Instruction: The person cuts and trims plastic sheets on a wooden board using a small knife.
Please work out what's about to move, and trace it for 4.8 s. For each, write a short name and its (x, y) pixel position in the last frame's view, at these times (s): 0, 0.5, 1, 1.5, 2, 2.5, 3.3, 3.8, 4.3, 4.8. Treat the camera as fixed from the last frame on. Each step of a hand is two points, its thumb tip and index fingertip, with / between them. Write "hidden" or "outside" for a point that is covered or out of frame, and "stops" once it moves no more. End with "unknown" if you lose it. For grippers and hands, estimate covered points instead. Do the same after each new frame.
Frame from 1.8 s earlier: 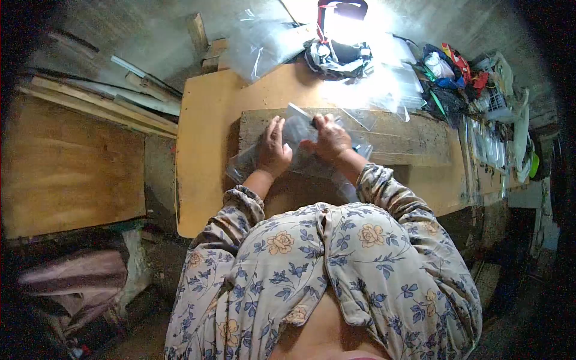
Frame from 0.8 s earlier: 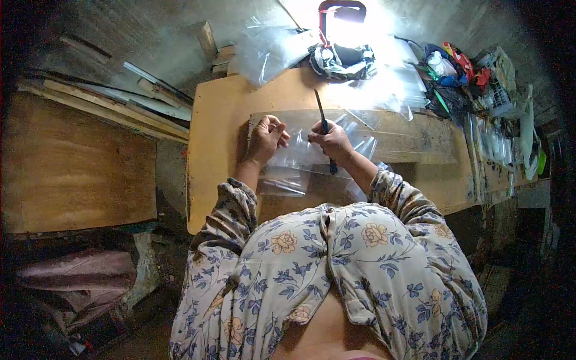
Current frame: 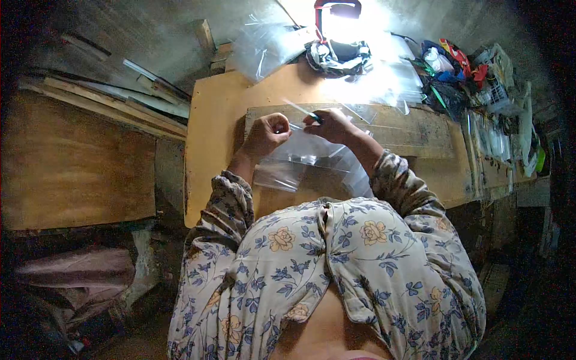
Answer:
small knife with blue-black handle: (316, 118) (319, 116) (323, 116) (321, 118) (308, 121) (324, 132) (350, 159) (323, 147) (315, 111) (386, 86)
long creased clear plastic strip: (313, 157) (315, 155) (314, 155) (314, 155) (315, 154) (317, 147) (325, 149) (329, 149) (320, 146) (328, 148)
cut clear plastic piece: hidden hidden hidden hidden hidden hidden hidden hidden (312, 131) (378, 90)
left hand: (290, 133)/(287, 131) (291, 142)/(293, 133) (291, 137)/(292, 134) (292, 132)/(291, 137) (285, 135)/(280, 135) (278, 136)/(265, 130) (306, 148)/(308, 131) (307, 149)/(307, 127) (304, 149)/(299, 122) (281, 135)/(276, 126)
right hand: (305, 131)/(310, 125) (309, 124)/(313, 127) (311, 122)/(315, 125) (310, 123)/(315, 127) (309, 129)/(313, 128) (321, 137)/(305, 127) (351, 171)/(348, 151) (332, 157)/(330, 148) (315, 122)/(317, 112) (375, 89)/(387, 84)

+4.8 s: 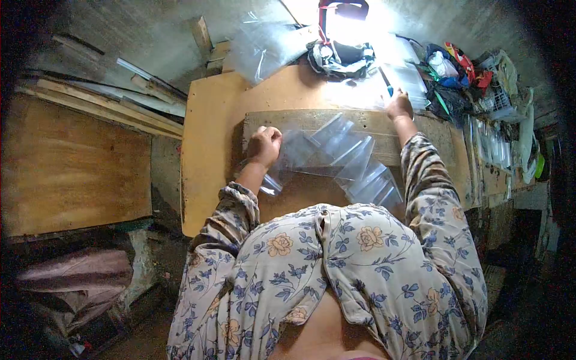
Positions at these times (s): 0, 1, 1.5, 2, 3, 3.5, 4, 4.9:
small knife with blue-black handle: (391, 91) (335, 133) (311, 124) (327, 114) (318, 135) (324, 127) (354, 158) (330, 138)
long creased clear plastic strip: (329, 155) (316, 160) (320, 161) (326, 157) (321, 152) (324, 153) (333, 152) (326, 151)
left hand: (282, 140)/(276, 130) (281, 134)/(285, 131) (297, 136)/(294, 136) (300, 145)/(302, 138) (285, 140)/(274, 136) (304, 147)/(302, 143) (308, 152)/(311, 134) (311, 156)/(308, 126)
right hand: (379, 94)/(391, 90) (325, 140)/(321, 138) (307, 135)/(316, 130) (320, 124)/(325, 125) (315, 139)/(313, 131) (321, 136)/(302, 119) (355, 172)/(353, 148) (333, 143)/(332, 135)

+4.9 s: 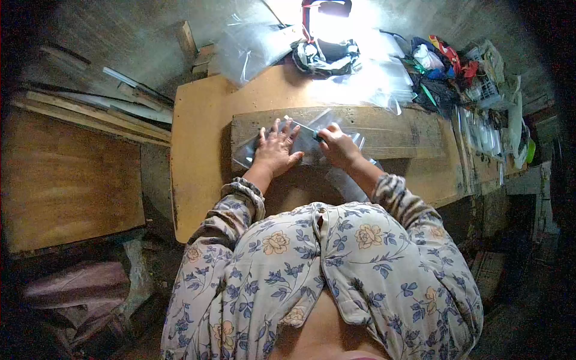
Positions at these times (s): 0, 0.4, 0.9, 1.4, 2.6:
small knife with blue-black handle: (319, 136) (305, 123) (372, 86) (321, 121) (316, 114)
long creased clear plastic strip: (315, 148) (312, 150) (326, 146) (313, 151) (323, 152)
cut clear plastic piece: hidden (294, 136) (366, 93) hidden hidden
left hand: (301, 154)/(296, 126) (281, 139)/(273, 114) (272, 129)/(269, 128) (276, 130)/(275, 125) (287, 144)/(292, 132)
right hand: (322, 141)/(320, 133) (302, 134)/(310, 123) (357, 88)/(366, 86) (308, 126)/(309, 126) (306, 125)/(311, 126)

